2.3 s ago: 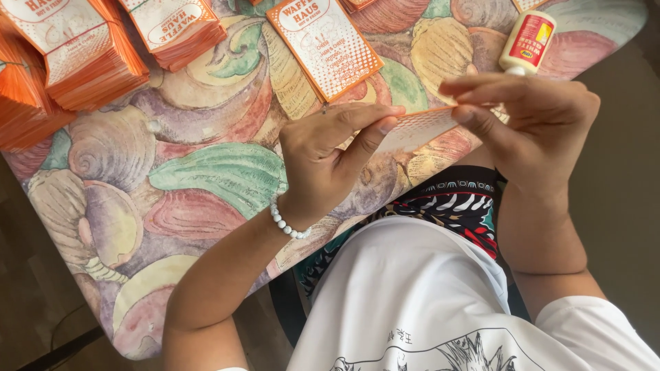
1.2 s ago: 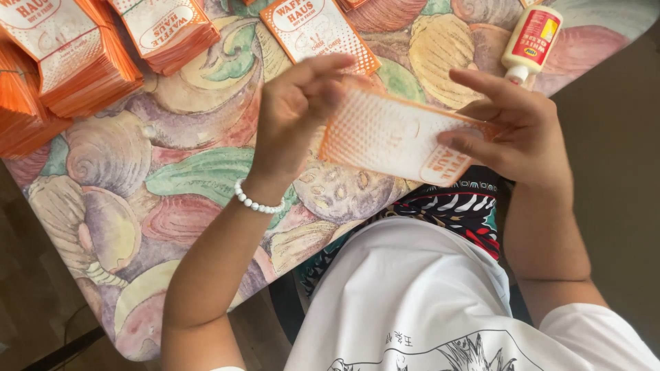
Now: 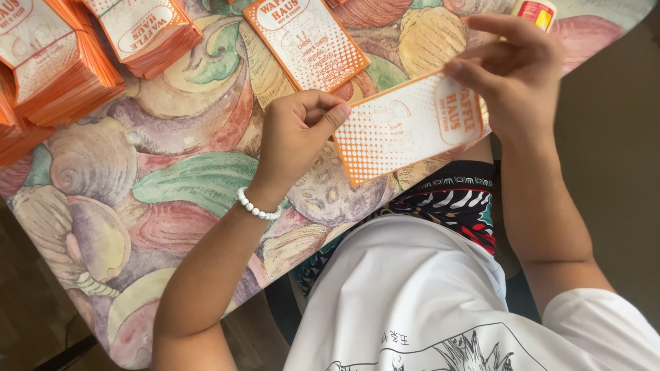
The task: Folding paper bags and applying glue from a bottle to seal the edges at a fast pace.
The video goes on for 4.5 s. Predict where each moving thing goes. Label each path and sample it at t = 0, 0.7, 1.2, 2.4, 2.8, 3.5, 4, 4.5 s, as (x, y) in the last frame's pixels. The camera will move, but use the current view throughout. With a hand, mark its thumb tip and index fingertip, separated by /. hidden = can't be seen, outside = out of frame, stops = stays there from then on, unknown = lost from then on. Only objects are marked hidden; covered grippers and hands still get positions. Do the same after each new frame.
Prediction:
white glue bottle with red tip: (534, 15) (534, 15) (534, 15) (534, 15) (534, 15) (534, 15) (524, 35) (589, 19)
orange and white Waffle Haus paper bag: (410, 126) (394, 116) (397, 118) outside outside outside outside hidden
orange and white Waffle Haus paper bag: (306, 39) (306, 39) (306, 39) (306, 39) (302, 38) (360, 92) (383, 95) (381, 99)
left hand: (349, 109)/(347, 109) (359, 178)/(359, 134) (358, 175)/(359, 136) (334, 141)/(316, 101) (333, 144)/(323, 100) (338, 147)/(354, 111) (347, 174)/(357, 150) (351, 183)/(362, 160)
right hand: (446, 63)/(468, 24) (398, 91)/(386, 89) (419, 89)/(404, 83) outside (360, 51)/(362, 23) (360, 170)/(363, 127) (510, 35)/(542, 21) (579, 13)/(585, 5)

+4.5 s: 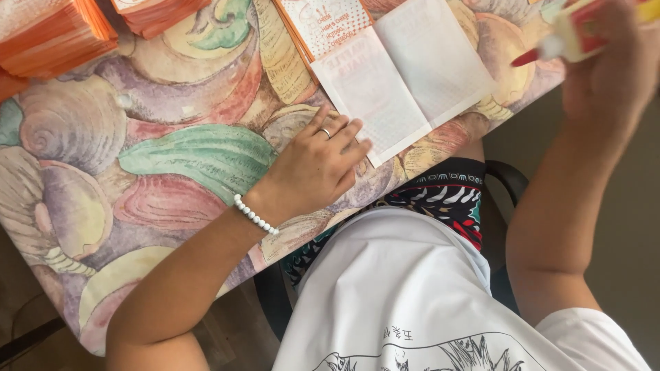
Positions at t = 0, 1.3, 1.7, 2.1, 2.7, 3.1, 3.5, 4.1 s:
white glue bottle with red tip: (596, 25) (431, 155) (483, 122) (491, 117) (477, 120) (504, 109) (584, 83) (453, 145)
orange and white Waffle Haus paper bag: (403, 79) (387, 83) (386, 84) (383, 84) (398, 80) (412, 78) (379, 76) (377, 83)
left hand: (356, 169)/(369, 146) (358, 188)/(368, 164) (358, 185)/(368, 163) (356, 184)/(365, 164) (353, 174)/(367, 156) (356, 140)/(386, 130) (426, 113)/(413, 100) (370, 154)/(384, 117)
right hand: (585, 19)/(593, 12) (405, 149)/(425, 148) (461, 113)/(493, 124) (474, 107)/(503, 119) (469, 106)/(486, 120) (490, 92)/(493, 103) (571, 78)/(554, 85) (421, 142)/(439, 132)

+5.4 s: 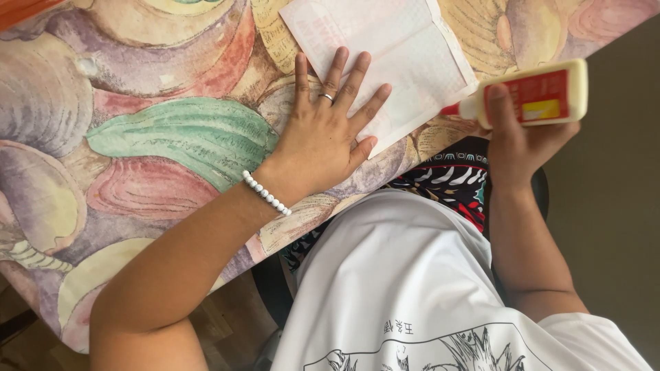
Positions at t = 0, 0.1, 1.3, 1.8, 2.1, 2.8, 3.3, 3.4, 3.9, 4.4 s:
white glue bottle with red tip: (528, 98) (526, 97) outside outside stops
orange and white Waffle Haus paper bag: (378, 62) (378, 61) (397, 55) (392, 69) (418, 93) (453, 165) (445, 125) (444, 129) (444, 151) (422, 67)
left hand: (380, 142)/(392, 86) (380, 141)/(391, 86) (383, 144)/(397, 117) (380, 150)/(391, 121) (284, 77)/(307, 104) (402, 139)/(410, 136) (410, 136)/(401, 77) (411, 111)/(409, 82) (412, 126)/(415, 115) (331, 66)/(336, 52)
right hand: (493, 82)/(505, 93) (489, 83)/(503, 91) outside/(588, 6) (425, 53)/outside (451, 79)/(463, 51) (588, 136)/(562, 5) (451, 106)/(496, 31) (452, 120)/(496, 35) (417, 148)/(435, 90) (466, 127)/(488, 56)

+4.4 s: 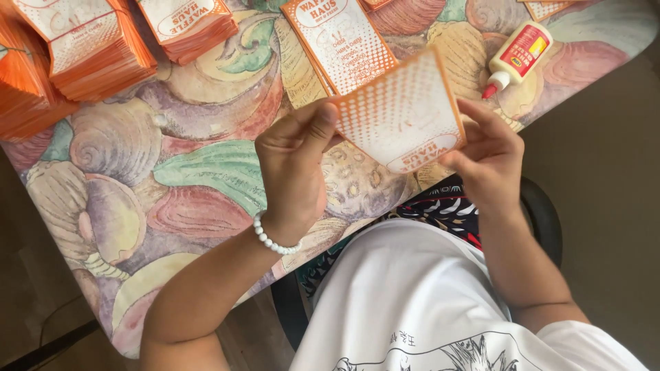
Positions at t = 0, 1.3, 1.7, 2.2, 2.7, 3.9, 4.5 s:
orange and white Waffle Haus paper bag: (402, 111) (423, 148) (415, 142) (411, 144) (409, 147) outside outside
orange and white Waffle Haus paper bag: (341, 41) (341, 41) (341, 41) (341, 41) (341, 41) (341, 41) (399, 17)
left hand: (333, 113)/(338, 103) (378, 160)/(378, 130) (382, 200)/(375, 153) (337, 156)/(346, 132) (348, 169)/(356, 145) (347, 147)/(347, 109) (352, 143)/(345, 95)
right hand: (449, 156)/(463, 101) (440, 106)/(443, 82) (395, 135)/(387, 132) (444, 108)/(432, 101) (420, 115)/(407, 116) unknown

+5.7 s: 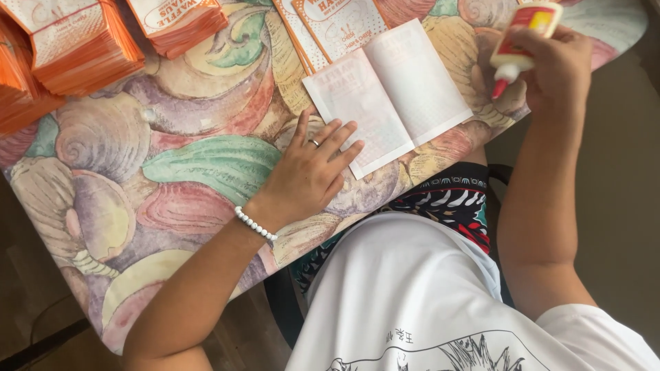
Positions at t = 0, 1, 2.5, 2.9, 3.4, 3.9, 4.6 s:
white glue bottle with red tip: (526, 39) (411, 150) (455, 129) (431, 137) (496, 108) (562, 90) (448, 142)
orange and white Waffle Haus paper bag: (388, 98) (385, 95) (381, 99) (383, 99) (388, 96) (371, 91) (377, 95)
left hand: (346, 173)/(361, 146) (352, 187)/(367, 165) (350, 187)/(363, 166) (348, 185)/(363, 167) (351, 156)/(369, 148) (431, 126)/(421, 113) (378, 164)/(392, 129)
right hand: (513, 31)/(521, 34) (396, 150)/(418, 132) (445, 116)/(463, 130) (423, 128)/(432, 135) (488, 97)/(498, 107) (574, 85)/(551, 83) (423, 138)/(438, 137)

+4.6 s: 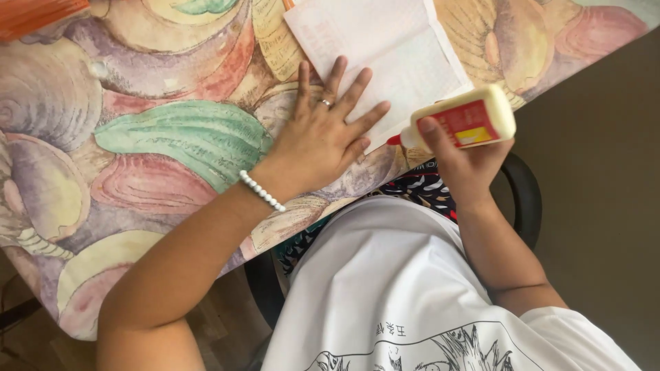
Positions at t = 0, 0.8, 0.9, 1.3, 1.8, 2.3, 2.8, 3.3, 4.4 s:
white glue bottle with red tip: (459, 123) (464, 114) (487, 100) (500, 98) (532, 80) (558, 71) (535, 12) (543, 8) (543, 8)
orange and white Waffle Haus paper bag: (377, 60) (374, 60) (373, 60) (374, 58) (378, 57) (377, 55) (379, 62) (392, 78) (434, 137)
left hand: (374, 143)/(392, 102) (373, 142)/(391, 101) (372, 142)/(391, 100) (372, 144)/(391, 101) (371, 144)/(390, 101) (373, 143)/(392, 100) (364, 141)/(379, 120) (361, 141)/(362, 137) (383, 140)/(379, 135)
right hand: (427, 115)/(443, 114) (441, 101)/(456, 107) (467, 87)/(474, 98) (474, 86)/(488, 98) (508, 66)/(518, 90) (541, 62)/(573, 74) (524, 4)/outside (425, 51)/(443, 2) (598, 102)/outside

